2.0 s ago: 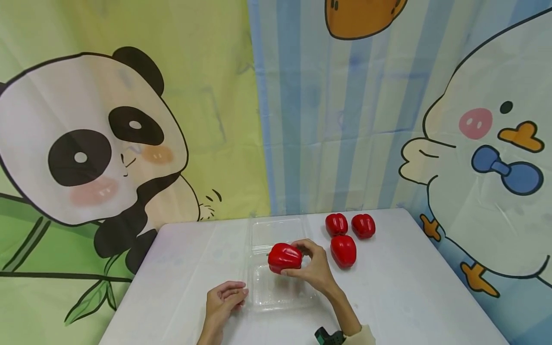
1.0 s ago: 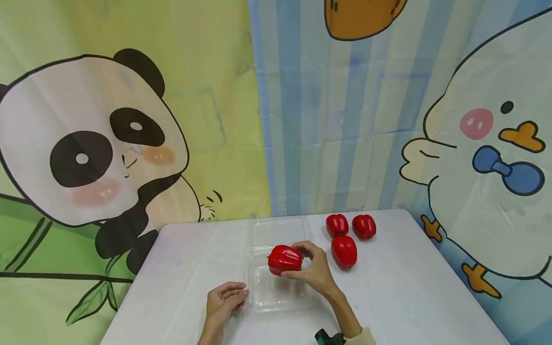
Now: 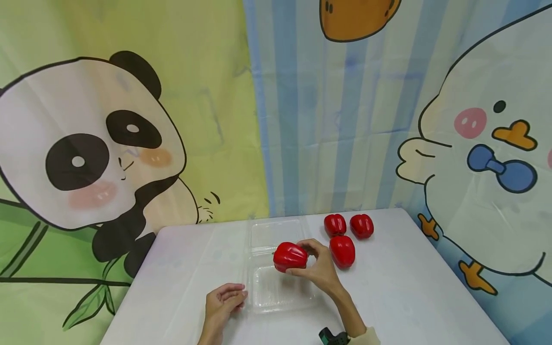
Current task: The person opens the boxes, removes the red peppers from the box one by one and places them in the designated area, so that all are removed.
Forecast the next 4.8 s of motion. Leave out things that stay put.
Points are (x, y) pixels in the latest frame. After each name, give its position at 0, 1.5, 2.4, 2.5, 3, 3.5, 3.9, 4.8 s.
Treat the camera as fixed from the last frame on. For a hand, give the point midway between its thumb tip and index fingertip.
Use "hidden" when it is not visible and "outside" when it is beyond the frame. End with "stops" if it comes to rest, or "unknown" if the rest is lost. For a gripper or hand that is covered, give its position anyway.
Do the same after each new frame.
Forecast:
red bell pepper: (290, 257) (300, 254) (304, 252) (305, 252) (309, 251) (315, 249) (322, 246) (338, 243)
right hand: (290, 257) (301, 254) (305, 254) (306, 253) (310, 252) (317, 250) (323, 247) (341, 243)

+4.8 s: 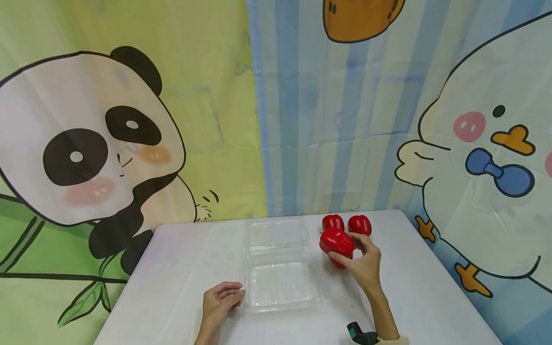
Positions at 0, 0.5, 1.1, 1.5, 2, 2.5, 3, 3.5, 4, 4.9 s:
red bell pepper: (336, 243) (341, 243) (344, 243) (346, 242) (349, 241) (350, 241) (351, 241) (355, 241) (360, 241) (366, 241)
right hand: (339, 243) (343, 243) (345, 242) (348, 242) (351, 242) (353, 241) (354, 241) (359, 241) (364, 241) (371, 243)

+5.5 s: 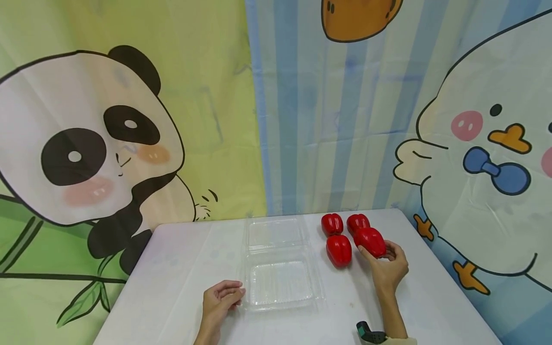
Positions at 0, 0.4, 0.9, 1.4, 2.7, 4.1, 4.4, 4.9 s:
right hand: (375, 244) (376, 246) (376, 247) (377, 250) (375, 253) stops

